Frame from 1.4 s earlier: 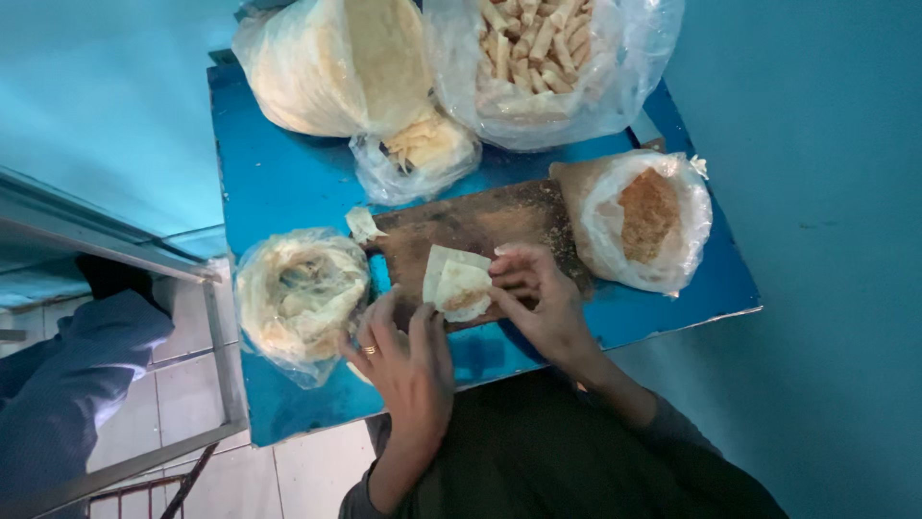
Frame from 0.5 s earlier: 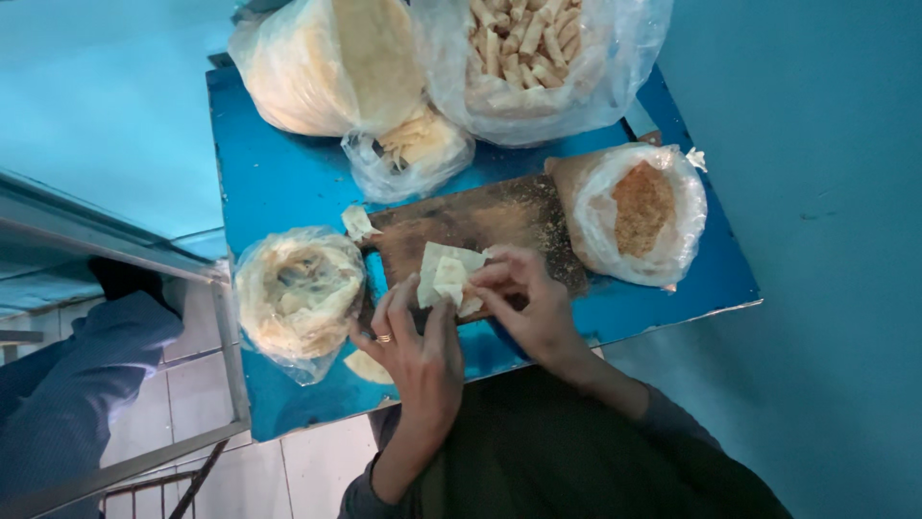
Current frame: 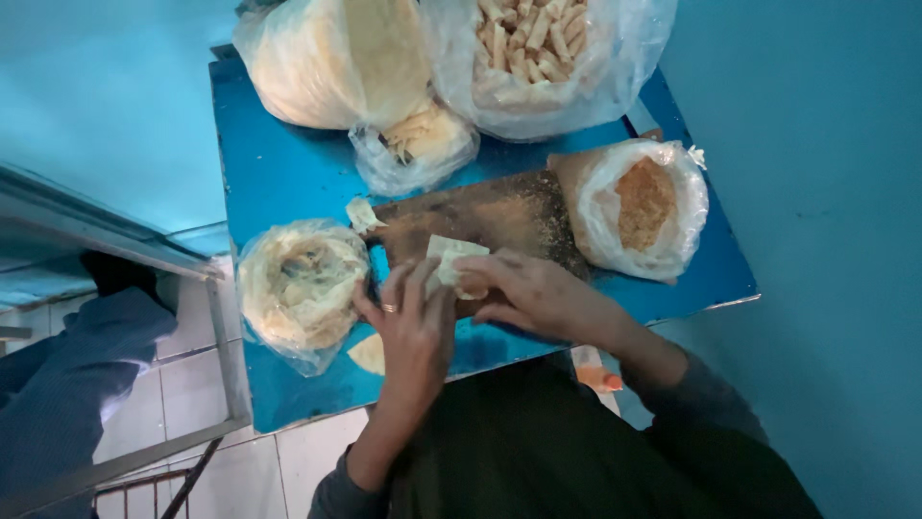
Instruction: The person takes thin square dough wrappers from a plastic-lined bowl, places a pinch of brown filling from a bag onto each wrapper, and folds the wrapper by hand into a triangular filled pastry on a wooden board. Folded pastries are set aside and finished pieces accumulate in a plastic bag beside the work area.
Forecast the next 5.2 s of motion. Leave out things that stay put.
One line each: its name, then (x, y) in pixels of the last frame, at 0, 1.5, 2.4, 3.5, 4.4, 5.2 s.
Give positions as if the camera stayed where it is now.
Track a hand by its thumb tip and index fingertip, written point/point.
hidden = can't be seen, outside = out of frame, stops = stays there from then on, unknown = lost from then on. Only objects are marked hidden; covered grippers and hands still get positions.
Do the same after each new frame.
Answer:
thin dough wrapper with brown filling: (455, 275) (449, 253) (443, 242) (450, 214) hidden hidden
left hand: (449, 301)/(447, 287) (443, 270)/(434, 254) (447, 264)/(441, 256) (438, 281)/(420, 277) (428, 283)/(400, 277) (419, 281)/(399, 258)
right hand: (484, 315)/(465, 267) (459, 267)/(454, 243) (456, 265)/(454, 241) (462, 222)/(460, 178) (521, 157)/(529, 92) (607, 238)/(596, 192)

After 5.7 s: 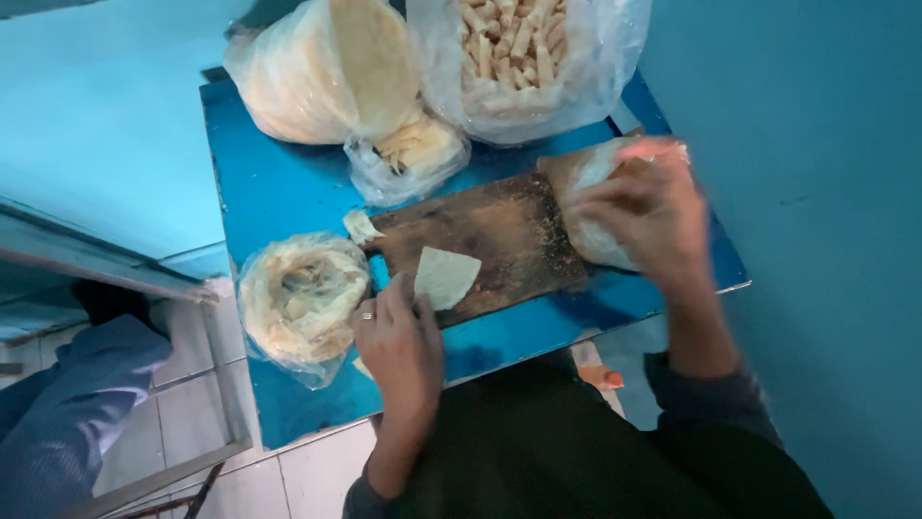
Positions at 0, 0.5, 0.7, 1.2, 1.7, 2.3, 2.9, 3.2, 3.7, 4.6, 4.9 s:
left hand: (422, 296)/(404, 274) (432, 300)/(418, 274) (435, 295)/(425, 279) (446, 294)/(438, 266) (443, 288)/(438, 278) (443, 309)/(434, 289) (433, 280)/(426, 266) (434, 293)/(429, 279) (434, 291)/(433, 263) (424, 274)/(417, 240) (398, 288)/(379, 256)
right hand: (582, 199)/(614, 152) (453, 309)/(435, 277) (456, 283)/(448, 242) (473, 272)/(471, 226) (470, 280)/(469, 237) (473, 294)/(459, 277) (454, 278)/(455, 259) (466, 285)/(459, 269) (460, 283)/(460, 271) (457, 269)/(458, 261) (442, 241)/(446, 219)

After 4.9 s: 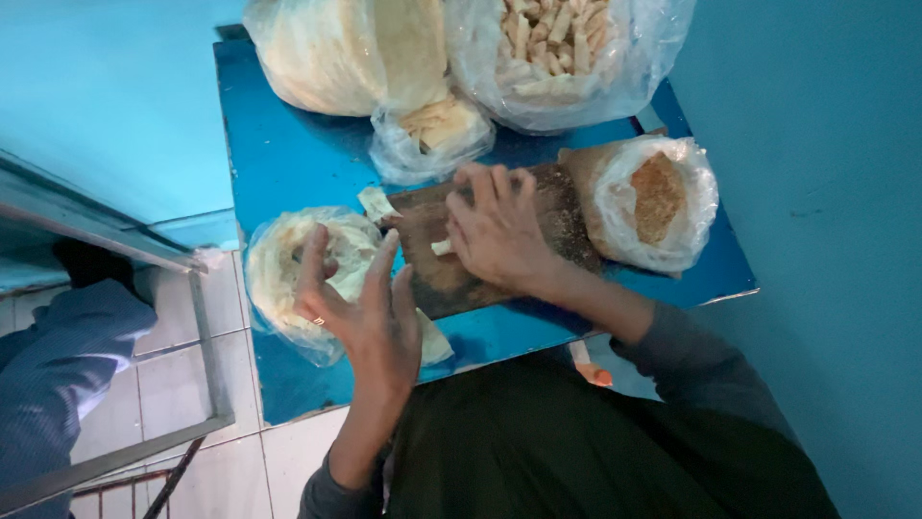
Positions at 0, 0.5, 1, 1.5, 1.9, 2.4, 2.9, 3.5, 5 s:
thin pale dough wrapper: (444, 248) (441, 251) (472, 286) (471, 296) (471, 298) (464, 293) hidden hidden hidden
pale wedge-shaped dough wrapper: (434, 342) (434, 342) (434, 342) (434, 342) (434, 342) (434, 342) (434, 342) (409, 332) (437, 264)
pale wedge-shaped dough wrapper: hidden hidden hidden hidden hidden hidden hidden (415, 331) (448, 269)
left hand: (405, 270)/(390, 236) (413, 285)/(397, 254) (453, 305)/(448, 285) (463, 307)/(455, 291) (465, 309)/(455, 295) (457, 306)/(445, 292) (433, 314)/(389, 273) (351, 328)/(326, 310) (448, 300)/(440, 287)
right hand: (449, 228)/(454, 205) (457, 261)/(439, 241) (501, 285)/(492, 217) (491, 295)/(482, 246) (492, 297)/(490, 248) (499, 275)/(494, 223) (577, 105)/(576, 68) (433, 328)/(414, 293) (469, 280)/(467, 255)

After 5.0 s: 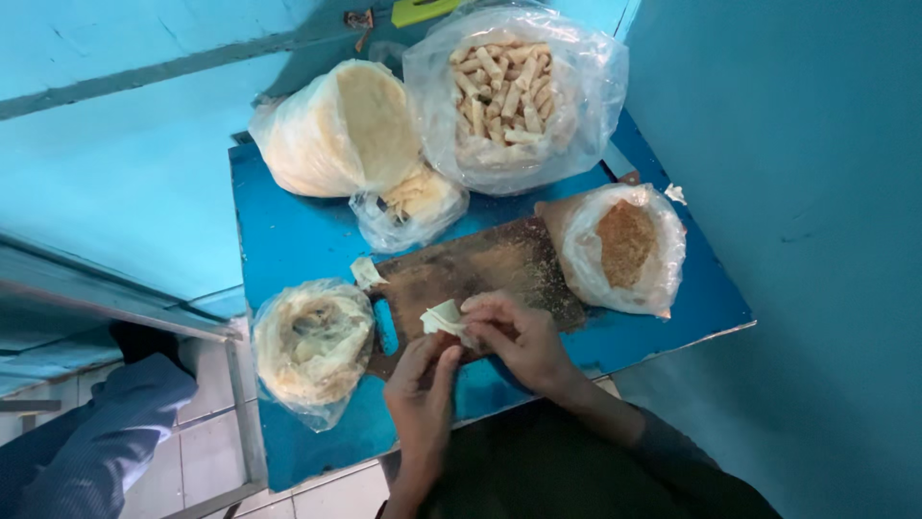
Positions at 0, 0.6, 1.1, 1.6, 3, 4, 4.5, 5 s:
pale wedge-shaped dough wrapper: (439, 319) (436, 328) (416, 373) (379, 375) stops
pale wedge-shaped dough wrapper: (452, 321) (467, 326) (524, 275) (479, 313) (474, 339) (476, 346) (471, 337) (481, 324)
left hand: (454, 352)/(446, 340) (455, 342)/(452, 344) (425, 385)/(410, 393) (444, 361)/(428, 328) (460, 354)/(466, 335) (453, 352)/(447, 333) (470, 356)/(471, 334) (462, 361)/(443, 329)
right hand: (475, 331)/(470, 306) (484, 335)/(485, 307) (540, 288)/(553, 238) (491, 320)/(494, 281) (490, 338)/(489, 305) (496, 337)/(505, 301) (491, 365)/(499, 322) (506, 333)/(519, 305)

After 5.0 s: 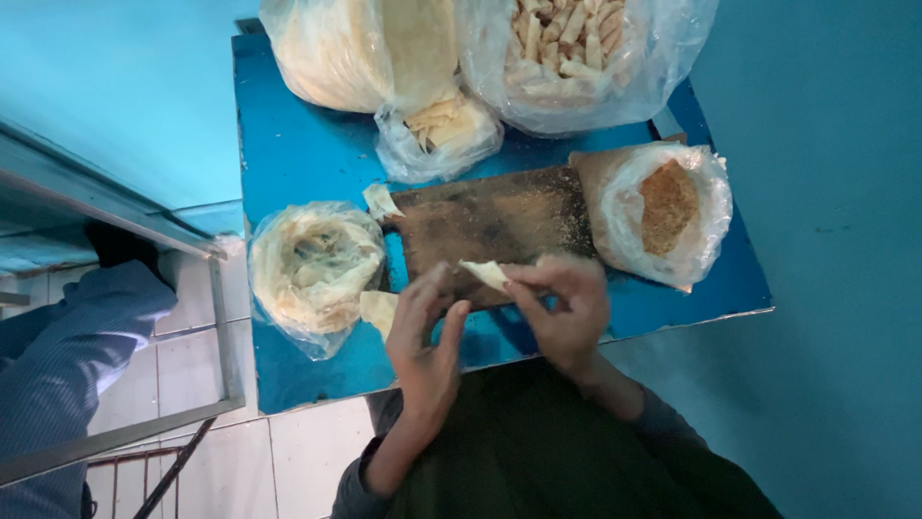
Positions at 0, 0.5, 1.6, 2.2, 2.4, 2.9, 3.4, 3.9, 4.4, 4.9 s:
pale wedge-shaped dough wrapper: (487, 274) (471, 282) (470, 298) (474, 300) (473, 302) (477, 303) (472, 286) (481, 304) stops
left hand: (462, 309)/(446, 275) (462, 311)/(461, 296) (462, 316)/(456, 305) (469, 319)/(462, 305) (467, 320)/(460, 311) (460, 320)/(471, 311) (472, 323)/(472, 302) (473, 319)/(463, 303) (471, 313)/(467, 302) (470, 322)/(467, 310)
right hand: (512, 287)/(530, 260) (490, 311)/(500, 275) (482, 316)/(500, 280) (483, 316)/(499, 282) (480, 324)/(497, 288) (480, 346)/(489, 330) (495, 317)/(506, 274) (498, 312)/(502, 283) (496, 314)/(509, 277) (488, 320)/(505, 288)

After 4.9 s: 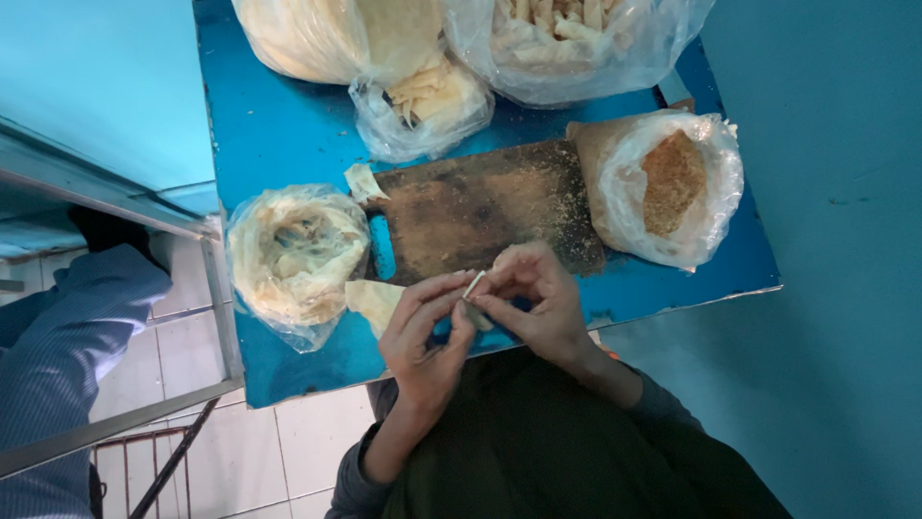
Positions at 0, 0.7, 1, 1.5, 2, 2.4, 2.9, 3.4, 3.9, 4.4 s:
pale wedge-shaped dough wrapper: (474, 288) (469, 290) (479, 295) (472, 287) (471, 269) (473, 277) (470, 272) (467, 281) (471, 292) (468, 292)
right hand: (484, 300)/(501, 267) (498, 289)/(513, 250) (492, 289)/(507, 247) (495, 292)/(510, 243) (491, 292)/(508, 243) (483, 294)/(503, 250) (491, 296)/(514, 257) (490, 300)/(511, 256) (489, 292)/(506, 250) (488, 293)/(505, 261)

